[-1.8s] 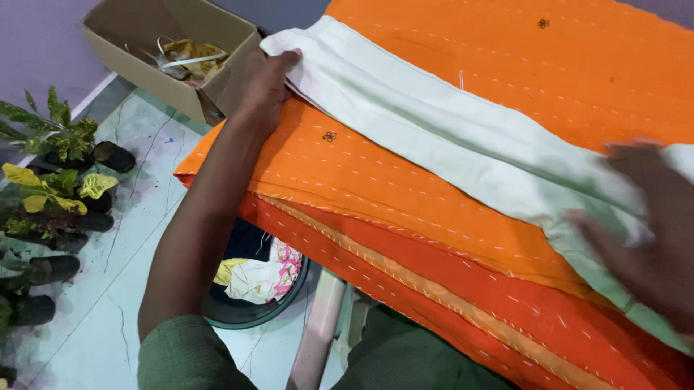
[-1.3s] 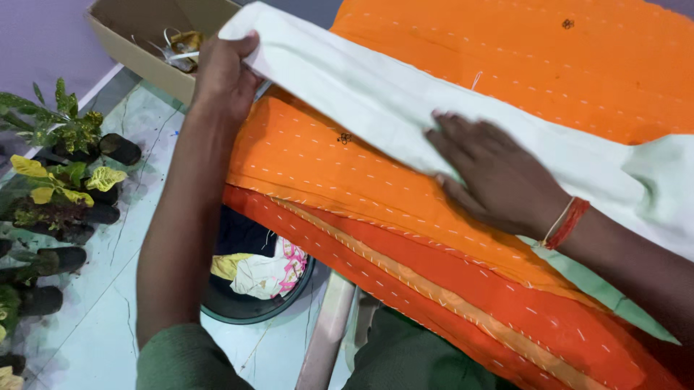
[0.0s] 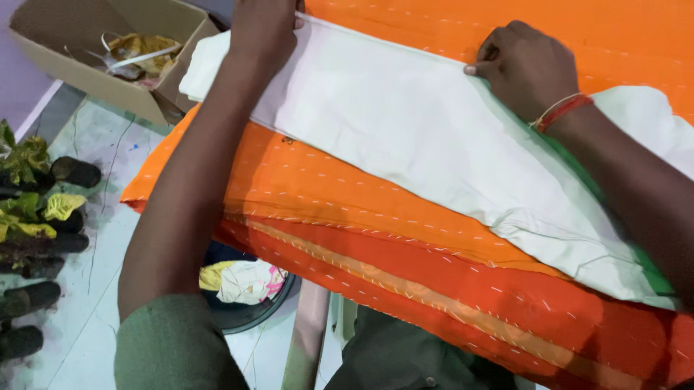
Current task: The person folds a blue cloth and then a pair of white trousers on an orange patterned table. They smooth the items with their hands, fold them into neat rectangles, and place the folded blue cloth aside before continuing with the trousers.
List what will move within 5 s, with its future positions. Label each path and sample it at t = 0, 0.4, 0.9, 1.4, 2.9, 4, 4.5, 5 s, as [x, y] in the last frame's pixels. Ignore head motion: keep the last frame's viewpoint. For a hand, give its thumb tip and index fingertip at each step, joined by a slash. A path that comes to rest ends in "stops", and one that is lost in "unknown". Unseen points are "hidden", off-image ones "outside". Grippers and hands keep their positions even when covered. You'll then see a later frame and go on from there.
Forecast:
white cargo trousers: [488, 163] [487, 158] [577, 152] outside outside outside [652, 161] [617, 150]
right hand: [470, 71]/[490, 59] [499, 148]/[539, 82] outside outside outside outside outside outside

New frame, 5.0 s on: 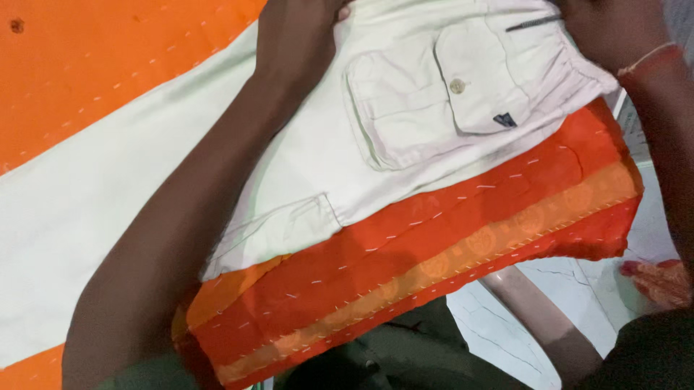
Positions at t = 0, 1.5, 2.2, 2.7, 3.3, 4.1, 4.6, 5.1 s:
white cargo trousers: [184, 135] [181, 157] [181, 157] [181, 157] [217, 99] [194, 81] [218, 88] [218, 88]
left hand: [340, 6]/[342, 1] [381, 156]/[378, 67] [406, 181]/[370, 73] [495, 117]/[499, 2] [434, 41]/outside outside [441, 50]/outside [436, 40]/outside
right hand: [569, 1]/[570, 1] [436, 154]/[438, 57] [501, 147]/[550, 19] [521, 29]/outside outside outside [445, 30]/outside outside

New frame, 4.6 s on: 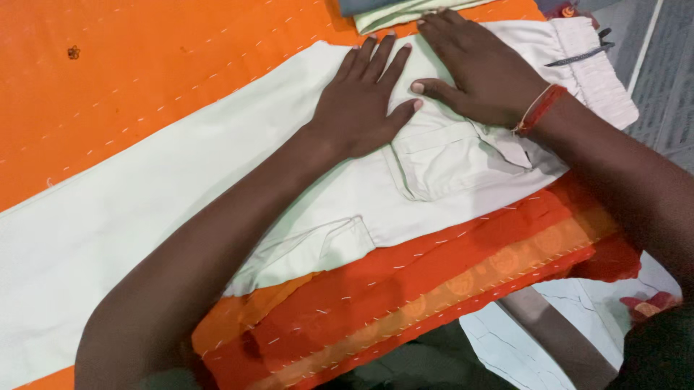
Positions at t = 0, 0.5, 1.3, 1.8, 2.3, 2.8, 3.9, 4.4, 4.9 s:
left hand: [419, 105]/[406, 43] [414, 98]/[399, 46] [422, 89]/[410, 37] [424, 185]/[413, 110] [416, 229]/[373, 131] [496, 191]/[492, 115] [513, 84]/[530, 51] [546, 82]/[570, 46] unknown
right hand: [421, 88]/[427, 20] [489, 56]/[507, 8] [496, 97]/[509, 25] [448, 133]/[462, 52] [426, 186]/[482, 70] [525, 120]/[535, 62] [481, 214]/[505, 121] [515, 161]/[571, 80] [527, 164]/[571, 90]

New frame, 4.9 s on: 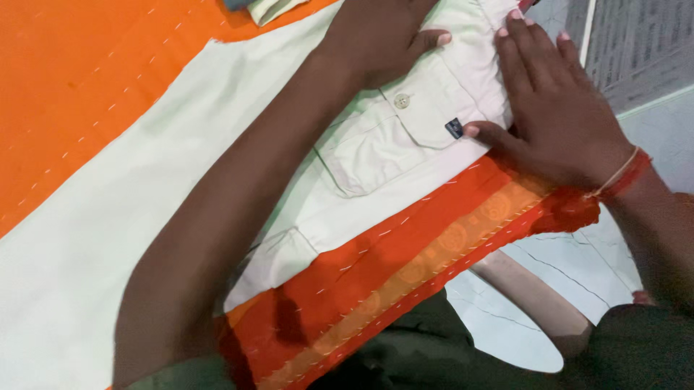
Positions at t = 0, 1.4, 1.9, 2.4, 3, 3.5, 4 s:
right hand: [467, 124]/[506, 33] [364, 97]/[355, 24] [299, 130]/[286, 62] [255, 174]/[234, 102] [243, 240]/[195, 168] [251, 251]/[202, 181] [226, 280]/[167, 204]

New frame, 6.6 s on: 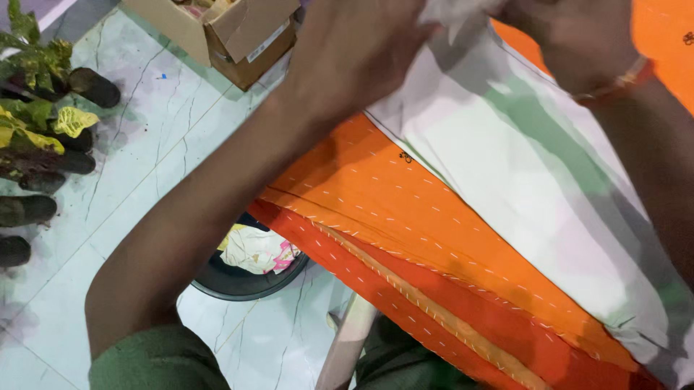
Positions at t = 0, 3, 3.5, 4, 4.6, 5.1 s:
white cargo trousers: [575, 217] [640, 236] [647, 229] [586, 226] [658, 213] [658, 213]
left hand: [419, 32]/[418, 4] [476, 200]/[493, 175] outside/[411, 1] outside/[345, 4] [401, 63]/[384, 1] [495, 176]/[504, 104]
right hand: [510, 17]/[506, 13] [548, 116]/[529, 97] unknown

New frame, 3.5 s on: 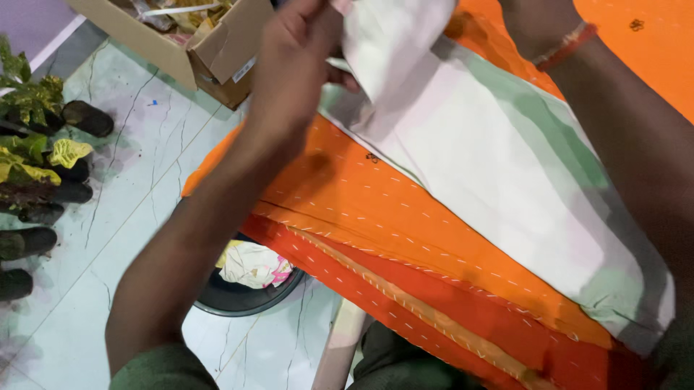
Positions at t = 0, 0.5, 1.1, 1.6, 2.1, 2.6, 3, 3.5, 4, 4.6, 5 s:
white cargo trousers: [564, 217] [529, 216] [602, 199] stops
left hand: [340, 8]/[364, 8] [304, 9]/[308, 15] [366, 68]/[346, 9] [469, 173]/[472, 101] [356, 30]/outside [481, 119]/[495, 66] [377, 37]/outside [410, 60]/[414, 12] [414, 62]/[402, 13] [418, 76]/[416, 24] [400, 37]/outside

